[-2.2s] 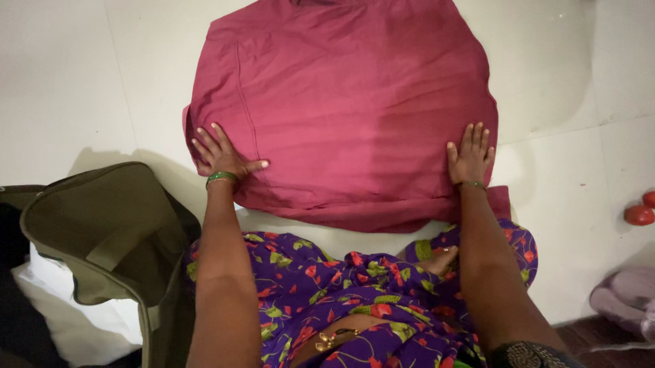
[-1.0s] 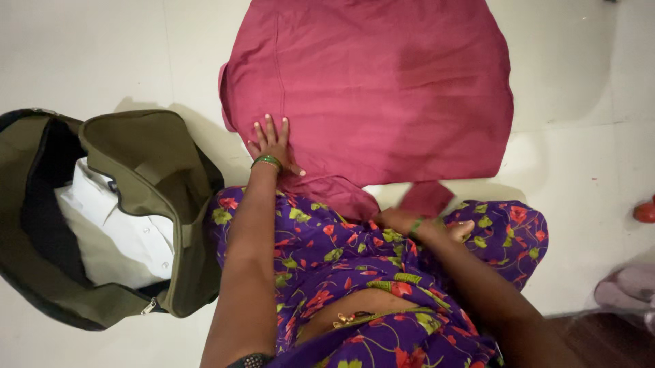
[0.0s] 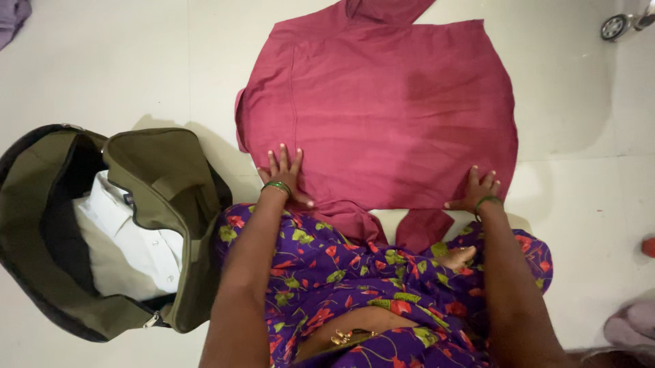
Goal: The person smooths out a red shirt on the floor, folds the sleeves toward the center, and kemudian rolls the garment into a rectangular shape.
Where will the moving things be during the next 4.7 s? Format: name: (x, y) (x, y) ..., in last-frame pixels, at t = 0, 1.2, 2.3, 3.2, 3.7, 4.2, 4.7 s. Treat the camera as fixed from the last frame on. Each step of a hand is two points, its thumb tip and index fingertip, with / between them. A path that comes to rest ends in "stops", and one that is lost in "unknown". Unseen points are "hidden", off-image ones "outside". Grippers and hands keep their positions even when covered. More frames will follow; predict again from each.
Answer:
left hand: (311, 208)/(300, 150) (320, 193)/(300, 132) (320, 194)/(300, 133) (319, 196)/(300, 134) (305, 197)/(289, 136) (300, 199)/(288, 138) (298, 203)/(289, 139)
right hand: (443, 208)/(476, 166) (498, 154)/(531, 152) (449, 132)/(475, 115) (387, 183)/(415, 131) stops

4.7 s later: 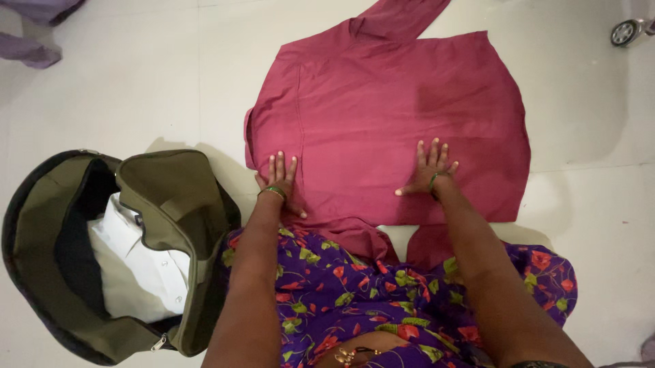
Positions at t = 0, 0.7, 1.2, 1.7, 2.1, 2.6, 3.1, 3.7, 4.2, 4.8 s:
left hand: (304, 221)/(294, 157) (306, 220)/(296, 156) (304, 221)/(295, 155) (304, 220)/(293, 155) (304, 220)/(292, 156) (323, 227)/(313, 168) (317, 229)/(314, 169) (298, 136)/(291, 117) (307, 135)/(292, 112) (307, 134)/(292, 111)
right hand: (397, 196)/(422, 142) (319, 200)/(325, 167) (454, 182)/(474, 154) (442, 174)/(467, 151) (479, 172)/(510, 157) (465, 214)/(490, 186) (467, 222)/(490, 198) (419, 136)/(431, 122) (315, 148)/(317, 117) (482, 93)/(508, 80)

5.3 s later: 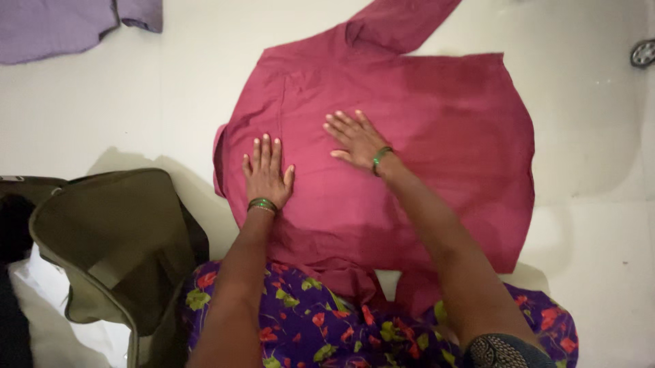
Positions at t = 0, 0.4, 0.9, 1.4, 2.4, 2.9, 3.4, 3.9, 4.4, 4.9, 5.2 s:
left hand: (292, 168)/(275, 139) (291, 168)/(274, 139) (290, 168)/(273, 140) (285, 116)/(269, 96) (283, 114)/(265, 91) stops
right hand: (330, 152)/(325, 121) (455, 100)/(475, 77) (417, 118)/(434, 92) (418, 120)/(437, 93) (323, 130)/(323, 97) (484, 92)/(509, 74) (397, 128)/(409, 100) (500, 118)/(527, 107) (471, 136)/(492, 116) (435, 164)/(457, 142) (435, 166)/(458, 143)

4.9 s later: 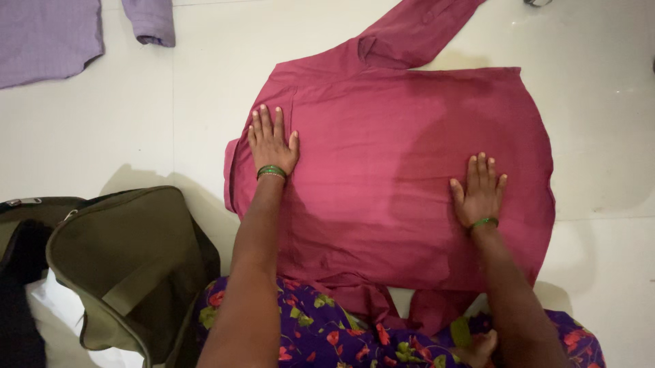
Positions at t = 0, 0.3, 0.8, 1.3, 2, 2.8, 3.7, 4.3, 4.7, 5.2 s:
left hand: (295, 132)/(276, 108) (298, 132)/(279, 106) (305, 181)/(286, 148) (297, 219)/(270, 176) (306, 257)/(288, 193) (300, 267)/(284, 196) (301, 278)/(292, 210) (311, 275)/(301, 211) (312, 270)/(295, 210) (304, 272)/(299, 212)
right hand: (453, 180)/(475, 157) (453, 182)/(477, 158) (454, 184)/(478, 159) (454, 181)/(478, 158) (382, 214)/(387, 183) (420, 235)/(434, 203) (442, 263)/(463, 214) (460, 272)/(483, 215) (482, 276)/(511, 224) (467, 269)/(485, 216)

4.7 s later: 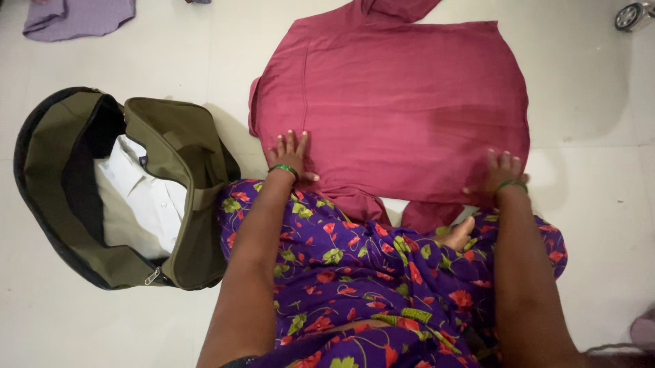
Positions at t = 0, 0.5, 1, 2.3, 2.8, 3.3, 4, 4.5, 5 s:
red long-sleeved shirt: (391, 110) (391, 110) (391, 110) (398, 104) (404, 106) stops
left hand: (318, 182)/(306, 131) (311, 185)/(310, 135) (311, 183)/(312, 154) (311, 159)/(315, 137) (352, 215)/(361, 189) (360, 195)/(364, 191) (371, 208)/(382, 195) (365, 186)/(373, 181) (368, 213)/(373, 206)
right hand: (464, 193)/(493, 149) (453, 192)/(472, 148) (474, 185)/(500, 156) (497, 179)/(512, 177) (485, 197)/(491, 175) (481, 199)/(490, 173) (482, 190)/(487, 170) (485, 189)/(487, 177) (492, 184)/(496, 173)

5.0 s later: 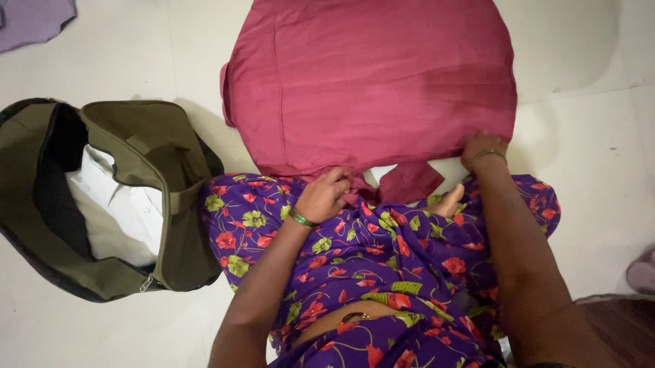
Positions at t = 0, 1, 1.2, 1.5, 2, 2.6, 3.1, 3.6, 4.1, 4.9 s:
red long-sleeved shirt: (370, 84) (362, 65) (361, 39) (362, 34) (357, 40) (359, 72) (360, 68) (361, 65) (365, 60) (369, 71)
left hand: (342, 198)/(346, 190) (283, 162)/(293, 154) (251, 39)/(253, 43) (248, 34)/(226, 20) (246, 98)/(234, 98) (240, 132)/(231, 129) (305, 104)/(281, 82) (285, 88)/(276, 85) outside (260, 93)/(252, 95)
right hand: (470, 151)/(473, 139) (482, 136)/(478, 132) (488, 76)/(487, 75) (485, 46)/(489, 51) (497, 72)/(501, 72) (502, 100)/(511, 96) (424, 96)/(447, 72) (421, 100)/(445, 74) (419, 102)/(445, 76) (478, 74)/(487, 81)

